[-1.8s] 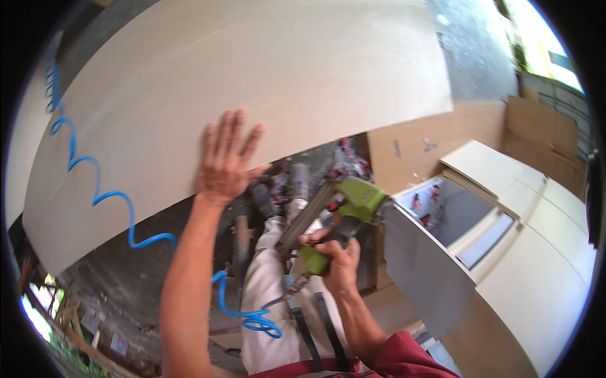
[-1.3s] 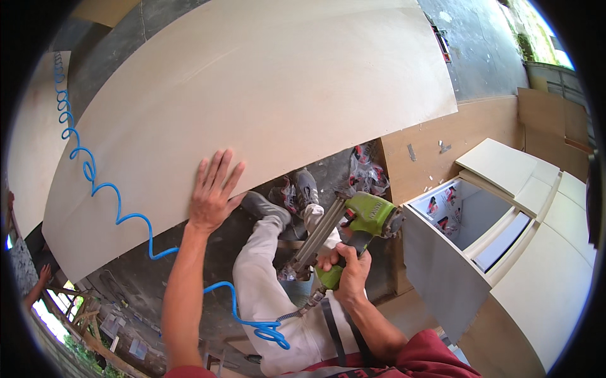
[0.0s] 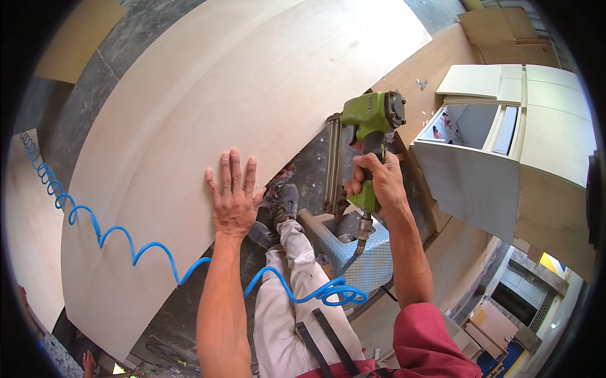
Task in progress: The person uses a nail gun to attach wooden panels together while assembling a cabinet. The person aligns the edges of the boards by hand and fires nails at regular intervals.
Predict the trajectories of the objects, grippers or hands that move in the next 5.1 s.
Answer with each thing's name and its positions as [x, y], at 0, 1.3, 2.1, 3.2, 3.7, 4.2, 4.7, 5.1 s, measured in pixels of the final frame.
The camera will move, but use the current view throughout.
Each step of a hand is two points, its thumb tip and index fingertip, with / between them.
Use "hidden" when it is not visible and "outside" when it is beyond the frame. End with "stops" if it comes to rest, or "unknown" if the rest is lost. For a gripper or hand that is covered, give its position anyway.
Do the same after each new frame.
green pneumatic nail gun: [365, 140] [348, 162] [342, 163] [312, 200] [293, 216] [300, 222] [295, 252] [273, 244]
blue coiled air hose: [163, 247] [159, 243] [158, 242] [151, 253] [143, 262] [140, 267] [141, 323] [137, 331]
right hand: [358, 157]/[356, 152] [341, 188]/[335, 174] [334, 189]/[330, 178] [304, 228]/[301, 215] [286, 246]/[285, 234] [292, 249]/[289, 235] [287, 272]/[286, 257] [265, 269]/[263, 252]

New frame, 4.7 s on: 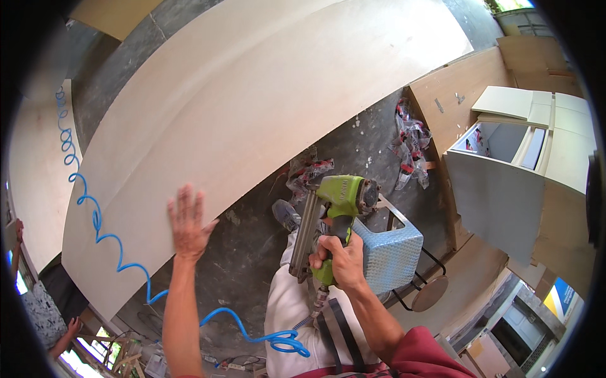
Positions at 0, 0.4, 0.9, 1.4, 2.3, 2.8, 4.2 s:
green pneumatic nail gun: [333, 217] [316, 200] [312, 191] [308, 193] [307, 188] [308, 193] [287, 209]
left hand: [219, 219]/[202, 190] [204, 231]/[182, 204] [207, 227]/[187, 200] unknown
right hand: [322, 238]/[322, 223] [303, 225]/[302, 209] [302, 211]/[299, 200] [300, 211]/[298, 205] [299, 209]/[301, 198] [300, 209]/[302, 200] [276, 231]/[276, 214]

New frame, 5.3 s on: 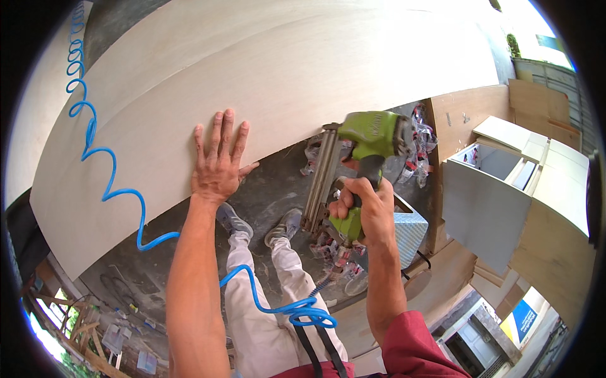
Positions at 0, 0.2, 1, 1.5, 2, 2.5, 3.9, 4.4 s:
green pneumatic nail gun: [363, 159] [354, 173] [326, 174] [306, 200] [301, 211] [281, 201] [240, 218] [249, 234]
blue coiled air hose: [134, 192] [133, 191] [133, 190] [135, 188] [111, 220] stops
right hand: [351, 180]/[346, 167] [342, 196]/[340, 180] [314, 201]/[311, 187] [292, 228]/[293, 208] [285, 232]/[288, 212] [267, 224]/[272, 204] [228, 245]/[231, 227] [235, 255]/[240, 234]

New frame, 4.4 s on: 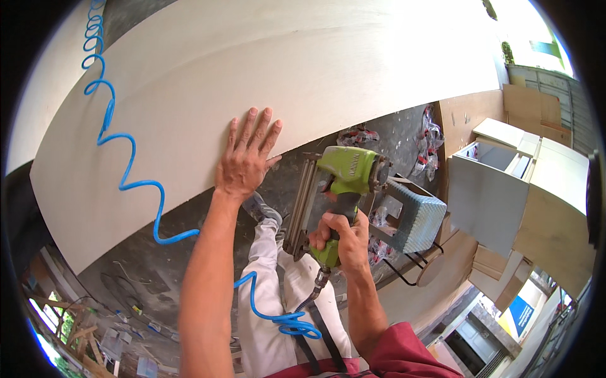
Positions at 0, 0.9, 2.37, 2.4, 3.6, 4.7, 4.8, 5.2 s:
green pneumatic nail gun: [339, 193] [263, 182] [380, 154] [382, 154] [379, 153] [369, 159] [368, 165] [345, 192]
blue coiled air hose: [153, 183] [138, 204] [141, 205] [141, 204] [140, 205] [136, 202] stops
left hand: [276, 159]/[280, 121] [230, 171]/[221, 131] unknown
right hand: [327, 214]/[325, 195] [260, 206]/[261, 190] [375, 165]/[369, 163] [375, 165]/[371, 165] [373, 165]/[372, 169] [357, 170]/[355, 165] [353, 176]/[352, 168] [329, 206]/[330, 200]

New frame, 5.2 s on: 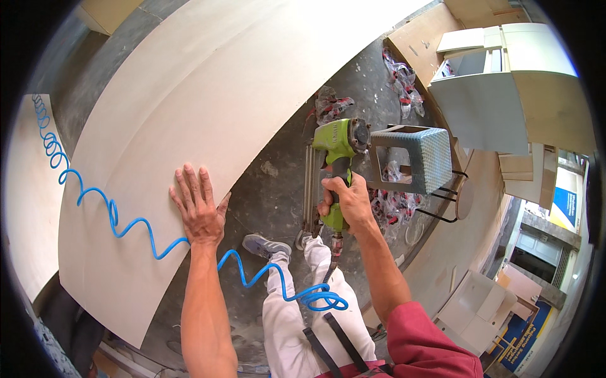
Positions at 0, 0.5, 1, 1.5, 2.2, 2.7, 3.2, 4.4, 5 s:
green pneumatic nail gun: [334, 161] [339, 119] [318, 137] [315, 139] [317, 140] [308, 165] [294, 169] [298, 173] [273, 203]
right hand: [326, 180]/[325, 175] [332, 133]/[331, 133] [313, 161]/[312, 159] [311, 161]/[306, 158] [310, 165]/[306, 158] [304, 190]/[300, 180] [291, 195]/[289, 190] [295, 198]/[289, 185] [272, 233]/[267, 219]

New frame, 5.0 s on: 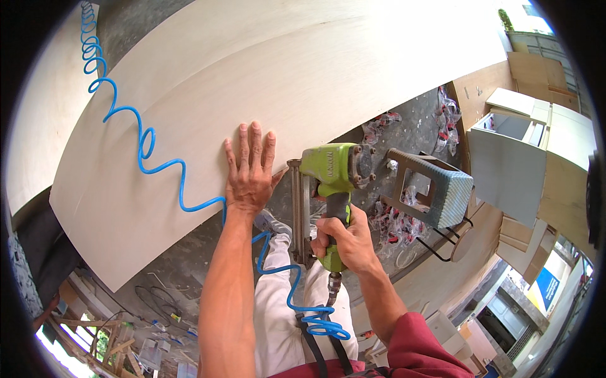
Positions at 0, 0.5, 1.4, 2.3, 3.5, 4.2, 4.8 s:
green pneumatic nail gun: [329, 193] [325, 195] [323, 199] [321, 221] [304, 234] [300, 209] [286, 225]
blue coiled air hose: [182, 202] [183, 203] [181, 201] [134, 260] [130, 264] stops
left hand: [285, 168]/[271, 132] [285, 169]/[273, 133] [284, 168]/[270, 130] [204, 222]/[178, 194] unknown
right hand: [321, 221]/[316, 206] [316, 221]/[313, 211] [313, 225]/[311, 217] [309, 238]/[310, 226] [295, 256]/[292, 232] [292, 231]/[287, 212] [278, 249]/[277, 228]

